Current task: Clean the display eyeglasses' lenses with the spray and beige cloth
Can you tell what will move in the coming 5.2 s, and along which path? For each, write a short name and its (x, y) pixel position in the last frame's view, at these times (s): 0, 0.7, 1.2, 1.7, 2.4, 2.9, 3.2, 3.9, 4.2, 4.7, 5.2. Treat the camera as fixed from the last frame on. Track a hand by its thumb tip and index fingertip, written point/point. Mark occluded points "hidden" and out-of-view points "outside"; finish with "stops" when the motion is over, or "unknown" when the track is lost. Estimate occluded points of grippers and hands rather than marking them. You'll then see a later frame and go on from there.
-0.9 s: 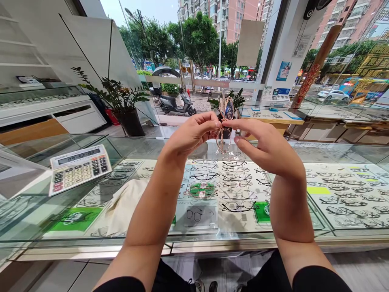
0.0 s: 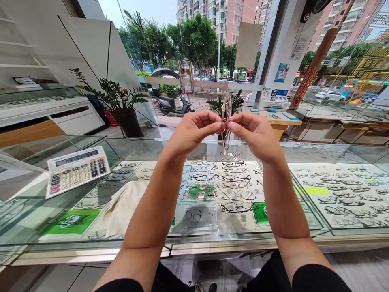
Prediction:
thin rose-gold eyeglasses: (227, 123) (231, 128) (236, 120) (230, 124) (240, 121) (245, 139) (238, 144) (231, 147) (230, 146) (229, 146) (217, 155)
small white spray bottle: hidden hidden hidden hidden hidden hidden (182, 155) (183, 154) (184, 154) (191, 152) (192, 159)
left hand: (229, 125)/(221, 128) (207, 113)/(206, 115) (225, 119)/(217, 123) (236, 124)/(224, 124) (216, 123)/(207, 124) (192, 141)/(189, 142) (174, 144)/(174, 148) (181, 146)/(177, 146) (190, 155)/(185, 151) (187, 137)/(196, 151) (183, 138)/(195, 164)
right hand: (225, 126)/(226, 126) (231, 130)/(236, 133) (237, 120)/(240, 123) (228, 123)/(232, 126) (241, 115)/(242, 118) (246, 140)/(246, 138) (240, 143)/(243, 141) (235, 144)/(237, 143) (233, 146)/(234, 145) (229, 149)/(233, 147) (212, 157)/(216, 157)

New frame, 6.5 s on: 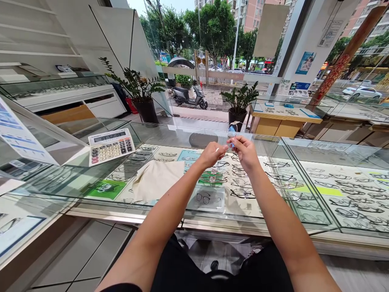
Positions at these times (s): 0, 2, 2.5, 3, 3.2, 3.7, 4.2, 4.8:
thin rose-gold eyeglasses: (233, 140) (233, 137) (232, 139) (232, 139) (233, 140) (233, 138) (243, 135) (248, 129)
small white spray bottle: (217, 151) (196, 141) stops
beige cleaning cloth: (156, 180) (161, 181) (157, 182) (147, 172) (145, 156) (219, 160) (245, 152) (249, 157)
left hand: (230, 145)/(218, 158) (151, 168)/(146, 166) (145, 164)/(130, 163) (139, 145)/(133, 150) (152, 125)/(147, 130) (220, 126)/(211, 124) (244, 162)/(232, 163) (248, 142)/(235, 143)
right hand: (231, 139)/(232, 142) (233, 139)/(234, 141) (231, 140)/(233, 142) (232, 140)/(233, 142) (232, 140)/(233, 142) (237, 141)/(237, 143) (241, 134)/(237, 136) (249, 132)/(247, 135)

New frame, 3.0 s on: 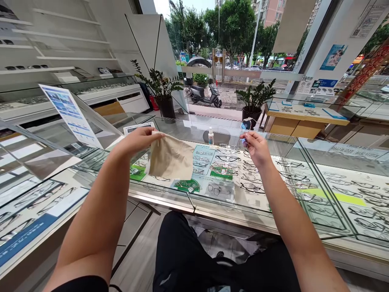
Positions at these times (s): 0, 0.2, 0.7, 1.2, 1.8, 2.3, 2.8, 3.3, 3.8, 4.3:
thin rose-gold eyeglasses: (245, 134) (246, 135) (246, 132) (256, 130) (261, 125) (278, 99) hidden hidden hidden (268, 110)
beige cleaning cloth: (171, 157) (173, 141) (236, 144) (258, 140) (262, 146) (285, 115) (272, 111) (271, 112) (269, 104) (264, 100)
left hand: (163, 135)/(159, 139) (176, 118)/(172, 122) (235, 120)/(226, 119) (255, 154)/(244, 154) (260, 136)/(247, 138) (279, 114)/(274, 110) (279, 104)/(271, 102) (274, 102)/(272, 110) (270, 94)/(267, 101) (258, 92)/(253, 107)
right hand: (245, 135)/(245, 137) (245, 134)/(245, 137) (250, 135)/(249, 138) (254, 128)/(250, 131) (262, 127)/(260, 130) (284, 89)/(280, 94) (275, 87)/(271, 94) (278, 90)/(274, 97) (267, 92)/(266, 98) (273, 96)/(272, 100)

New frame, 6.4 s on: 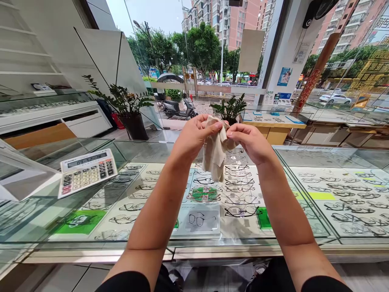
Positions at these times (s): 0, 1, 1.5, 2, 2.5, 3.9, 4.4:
thin rose-gold eyeglasses: (229, 136) (233, 136) (232, 141) (232, 142) (230, 142) (237, 129) (239, 125)
beige cleaning cloth: (215, 148) (218, 139) (220, 138) (219, 139) (218, 142) (208, 133) (206, 133)
left hand: (227, 123)/(217, 122) (224, 120)/(217, 120) (232, 126)/(224, 119) (224, 123)/(221, 126) (221, 112)/(219, 126) (233, 138)/(228, 108) (235, 138)/(224, 108)
right hand: (226, 134)/(229, 137) (225, 128)/(229, 136) (225, 131)/(232, 142) (227, 134)/(233, 141) (221, 137)/(224, 143) (240, 127)/(241, 138) (249, 122)/(245, 129)

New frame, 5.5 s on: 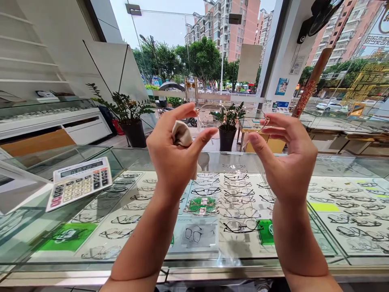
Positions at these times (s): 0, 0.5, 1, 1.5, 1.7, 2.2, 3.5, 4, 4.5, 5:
beige cleaning cloth: (182, 135) (188, 132) (189, 134) stops
left hand: (218, 131)/(200, 106) (215, 129)/(201, 110) (217, 128)/(204, 111) (218, 129)/(205, 112) (218, 128)/(206, 111) (217, 129)/(204, 111) (216, 127)/(200, 107) (217, 128)/(202, 110) (218, 127)/(201, 107) (217, 126)/(200, 105)
right hand: (252, 135)/(261, 118) (246, 131)/(252, 116) (246, 130)/(251, 115) (246, 132)/(250, 115) (244, 132)/(250, 116) (245, 132)/(251, 115) (246, 130)/(251, 111) (247, 130)/(252, 112) (244, 132)/(253, 109) (241, 135)/(251, 109)

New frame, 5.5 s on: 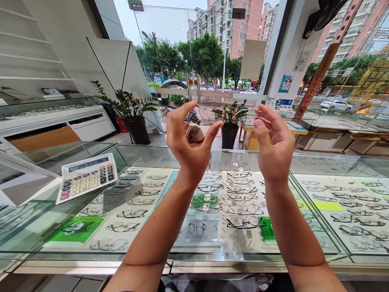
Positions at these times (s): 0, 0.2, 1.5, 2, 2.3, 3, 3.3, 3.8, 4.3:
thin rose-gold eyeglasses: (230, 111) (231, 112) (235, 116) (236, 119) (237, 119) (236, 119) (239, 116) (247, 121) (267, 150)
beige cleaning cloth: (195, 134) (198, 137) (198, 135) (199, 133) (197, 131) (197, 133) (210, 166) (216, 180) (213, 155)
left hand: (222, 124)/(197, 106) (224, 128)/(200, 106) (226, 126)/(205, 105) (230, 126)/(206, 109) (231, 127)/(209, 110) (228, 125)/(207, 110) (225, 120)/(223, 123) (242, 126)/(243, 146) (238, 149)/(224, 151)
right hand: (256, 125)/(257, 104) (263, 119)/(257, 111) (267, 118)/(262, 117) (269, 116)/(264, 119) (268, 117)/(262, 116) (273, 116)/(261, 115) (248, 128)/(245, 122) (247, 133)/(248, 132) (270, 158)/(270, 158)

